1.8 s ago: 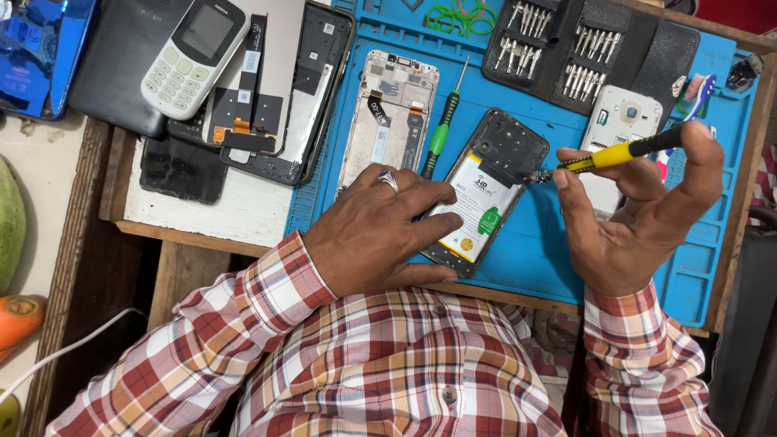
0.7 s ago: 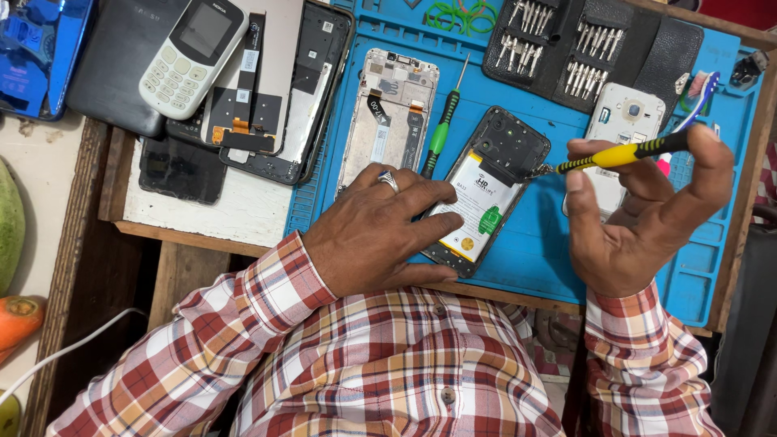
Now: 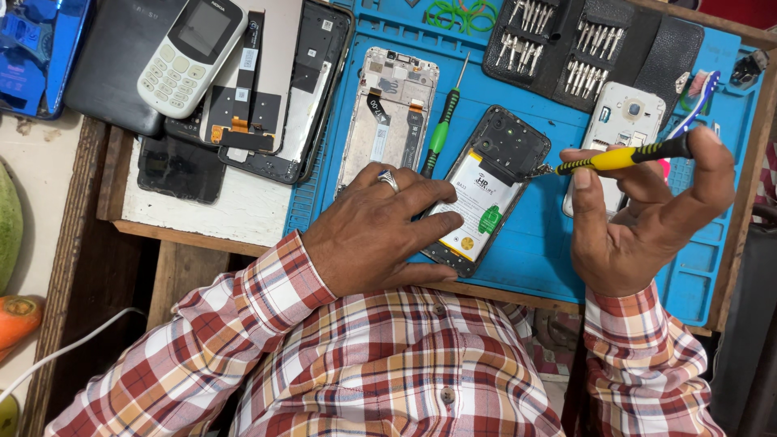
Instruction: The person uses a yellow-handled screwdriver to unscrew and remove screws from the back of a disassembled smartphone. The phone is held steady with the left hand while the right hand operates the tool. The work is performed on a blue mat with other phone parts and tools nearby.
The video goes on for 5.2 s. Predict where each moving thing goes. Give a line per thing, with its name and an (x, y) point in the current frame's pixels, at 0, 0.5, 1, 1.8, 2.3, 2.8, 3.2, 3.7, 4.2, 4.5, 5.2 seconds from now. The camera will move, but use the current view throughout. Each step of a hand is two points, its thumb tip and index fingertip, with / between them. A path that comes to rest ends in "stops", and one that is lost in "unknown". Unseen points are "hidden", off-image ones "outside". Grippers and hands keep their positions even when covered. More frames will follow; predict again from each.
right hand: (585, 178)/(685, 148) (569, 176)/(691, 146) stops

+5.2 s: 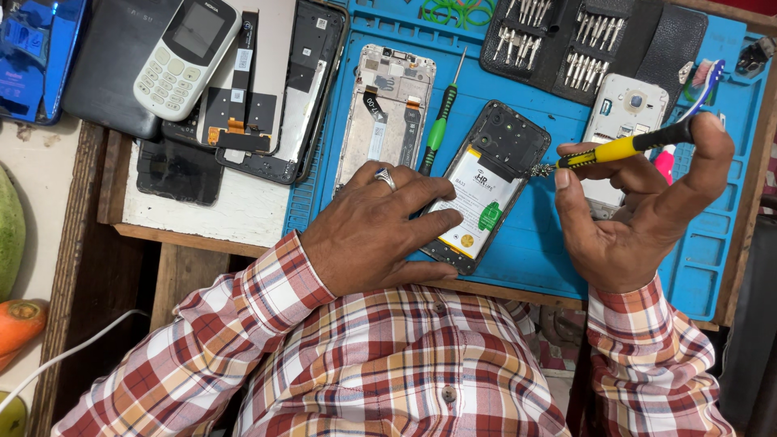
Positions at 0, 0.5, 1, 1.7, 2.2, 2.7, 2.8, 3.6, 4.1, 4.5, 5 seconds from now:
left hand: (449, 281)/(454, 220) (449, 281)/(454, 220) (449, 281)/(454, 220) (449, 281)/(454, 220) (448, 281)/(454, 221) (449, 281)/(454, 221) (448, 281)/(454, 220) (466, 288)/(460, 218) (458, 274)/(470, 217) (450, 270)/(467, 221) (454, 270)/(463, 221)
right hand: (565, 170)/(696, 132) (570, 176)/(699, 137) (566, 175)/(700, 137) (567, 176)/(690, 143) (573, 176)/(695, 141) (570, 176)/(696, 143) (571, 176)/(696, 143) (569, 177)/(695, 145) (566, 181)/(689, 149) stops

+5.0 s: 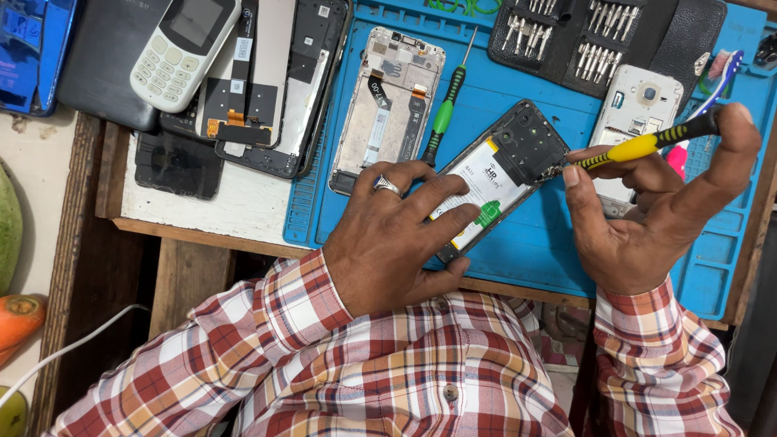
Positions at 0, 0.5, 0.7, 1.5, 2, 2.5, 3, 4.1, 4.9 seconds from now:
yellow and black screwdriver: (633, 149) (633, 149) (632, 150) (632, 149) (632, 148) (637, 146) (632, 149) (626, 152) (580, 199)
opened black smartphone with white battery: (493, 181) (492, 185) (491, 185) (491, 186) (491, 184) (491, 182) (488, 185) (489, 186) (478, 223)
left hand: (460, 265)/(469, 215) (456, 264)/(469, 217) (463, 268)/(468, 218) (464, 270)/(466, 218) (464, 271)/(467, 217) (464, 270)/(467, 217) (462, 272)/(465, 218) (462, 273)/(465, 219) (462, 296)/(463, 246)
right hand: (577, 178)/(713, 146) (577, 179)/(714, 143) (577, 179)/(714, 143) (575, 187)/(719, 147) (574, 189)/(718, 150) (576, 190)/(711, 149) (570, 179)/(711, 147) (576, 189)/(710, 149) (546, 224)/(642, 173)

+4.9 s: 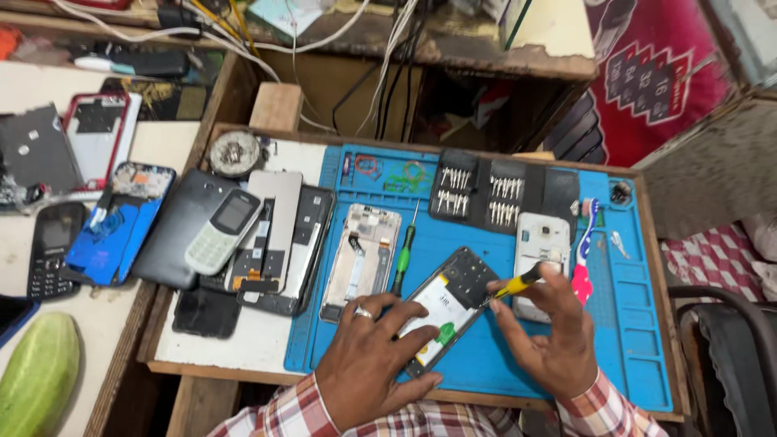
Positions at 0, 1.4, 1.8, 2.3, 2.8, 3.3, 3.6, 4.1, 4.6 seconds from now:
yellow and black screwdriver: (515, 285) (517, 280) (519, 275) (525, 276) (518, 281) (560, 268) (560, 266) (550, 266) (547, 266)
opened black smartphone with white battery: (442, 312) (444, 296) (444, 295) (447, 295) (448, 295) (451, 297) (453, 296) stops
left hand: (436, 380)/(432, 333) (435, 367)/(427, 320) (433, 365)/(428, 319) (435, 366)/(430, 319) (436, 366)/(432, 318) (438, 369)/(430, 322) (440, 360)/(430, 317) (444, 360)/(433, 312) (443, 361)/(433, 311)
right hand: (498, 308)/(547, 262) (493, 301)/(546, 264) (495, 297)/(550, 258) (498, 292)/(556, 255) (498, 300)/(551, 262) (527, 290)/(607, 242) (529, 288)/(607, 241) (524, 288)/(592, 238) (521, 287)/(588, 239)

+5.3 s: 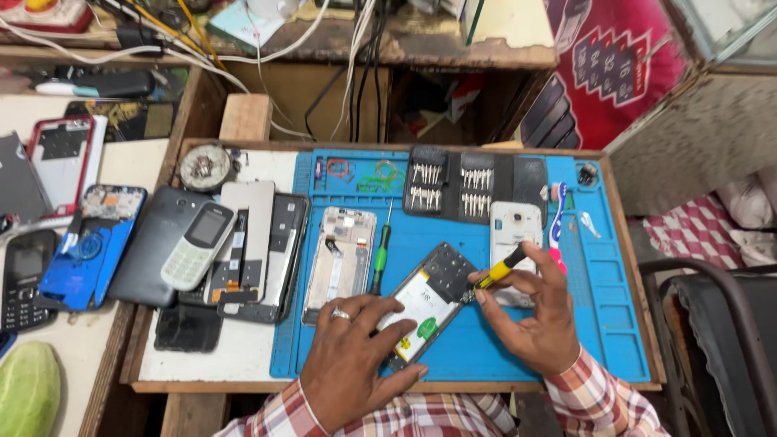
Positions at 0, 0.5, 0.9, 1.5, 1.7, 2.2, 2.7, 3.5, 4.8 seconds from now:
right hand: (483, 295)/(526, 240) (482, 298)/(522, 241) (481, 299)/(520, 242) (493, 294)/(544, 238) (493, 294)/(541, 237) (490, 292)/(536, 236) stops

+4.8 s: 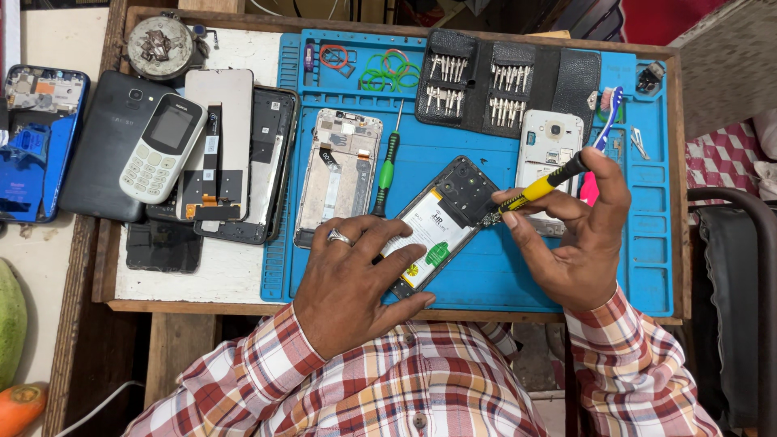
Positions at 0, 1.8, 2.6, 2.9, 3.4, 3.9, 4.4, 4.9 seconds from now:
right hand: (514, 216)/(584, 150) (512, 213)/(592, 154) (504, 214)/(577, 157) (505, 219)/(572, 163) (503, 215)/(572, 158) (499, 216)/(567, 162) (499, 215)/(571, 160) (496, 221)/(567, 161)

